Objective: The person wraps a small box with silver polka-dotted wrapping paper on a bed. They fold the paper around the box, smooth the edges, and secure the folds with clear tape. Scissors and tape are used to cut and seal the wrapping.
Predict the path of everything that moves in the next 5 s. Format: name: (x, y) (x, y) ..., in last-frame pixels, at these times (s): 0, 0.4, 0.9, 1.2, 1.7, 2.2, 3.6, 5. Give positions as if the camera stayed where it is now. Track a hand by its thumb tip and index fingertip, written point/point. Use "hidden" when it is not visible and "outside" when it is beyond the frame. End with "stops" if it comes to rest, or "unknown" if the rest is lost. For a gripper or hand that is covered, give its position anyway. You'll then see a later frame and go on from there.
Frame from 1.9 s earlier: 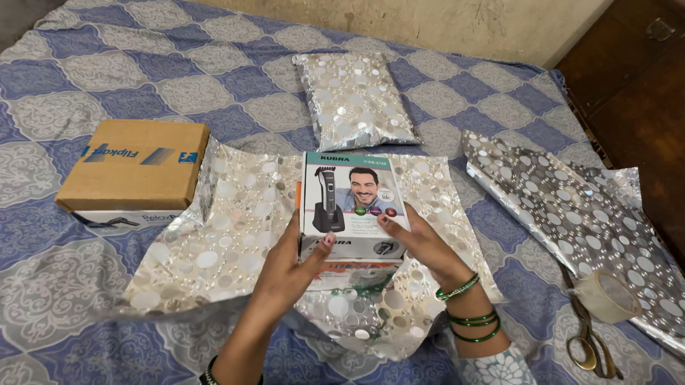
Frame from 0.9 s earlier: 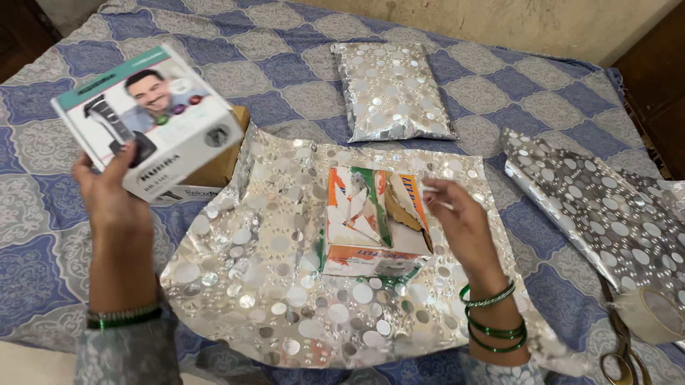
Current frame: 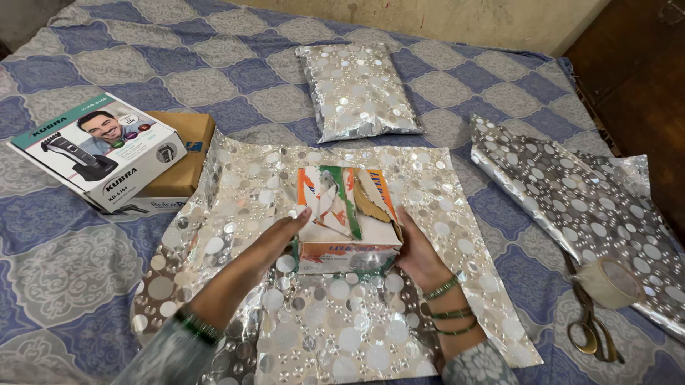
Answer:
small white, green and orange box: (347, 217) (365, 187) (356, 223) (346, 219) (336, 211) (369, 207) stops
silver polka-dotted wrapping paper sheet: (337, 262) (337, 262) (337, 262) (337, 262) (337, 262) (337, 262) (382, 258) (377, 239)
left hand: (304, 216)/(301, 223) (321, 207)/(311, 173) (290, 228)/(302, 204) (317, 236)/(298, 203) (308, 233)/(287, 195) (266, 245)/(243, 216) (375, 314)/(368, 309) (355, 192)/(340, 163)
right hand: (406, 211)/(380, 214) (407, 210)/(403, 188) (380, 242)/(399, 183) (394, 225)/(392, 196) (368, 227)/(373, 190) (362, 236)/(374, 196) (368, 210)/(363, 209) (422, 240)/(431, 219)

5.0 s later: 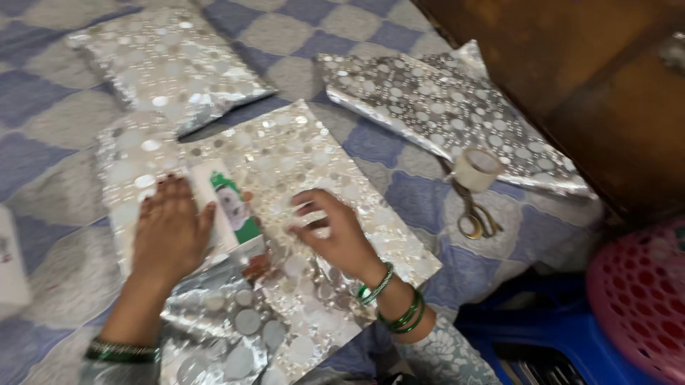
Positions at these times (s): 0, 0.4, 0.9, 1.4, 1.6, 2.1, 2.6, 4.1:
silver polka-dotted wrapping paper sheet: (262, 241) (258, 238) (261, 238) (266, 240) (274, 245) (283, 250) (275, 262) (275, 262)
roll of clear tape: (476, 169) (469, 170) (469, 172) (411, 150) (363, 166) (271, 185) (233, 212) (338, 205)
left hand: (211, 204)/(180, 177) (212, 204)/(184, 175) (213, 203)/(183, 174) (213, 205)/(181, 179) (216, 207)/(182, 182) (208, 209)/(193, 187) (197, 207)/(194, 191) (291, 198)/(292, 196)
right hand: (298, 228)/(298, 202) (465, 182)/(462, 158) (461, 174)/(462, 164) (435, 119)/(433, 120) (373, 130)/(371, 128) (254, 158)/(255, 149) (225, 216)/(196, 186) (346, 207)/(353, 200)

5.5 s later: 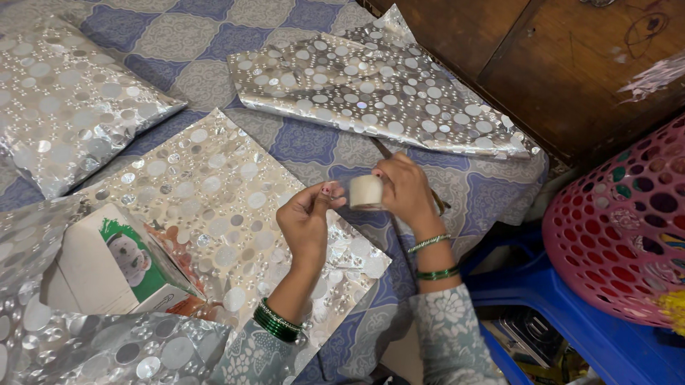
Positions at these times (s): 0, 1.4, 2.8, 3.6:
brass-handled scissors: (433, 198) (408, 198) (363, 235) (383, 231)
left hand: (326, 188)/(331, 184) (308, 178)/(323, 171) (296, 180)/(323, 175) (283, 182)/(303, 178)
right hand: (387, 176)/(377, 173) (421, 204)/(417, 222) (389, 233)/(368, 274) (408, 228)/(385, 264)

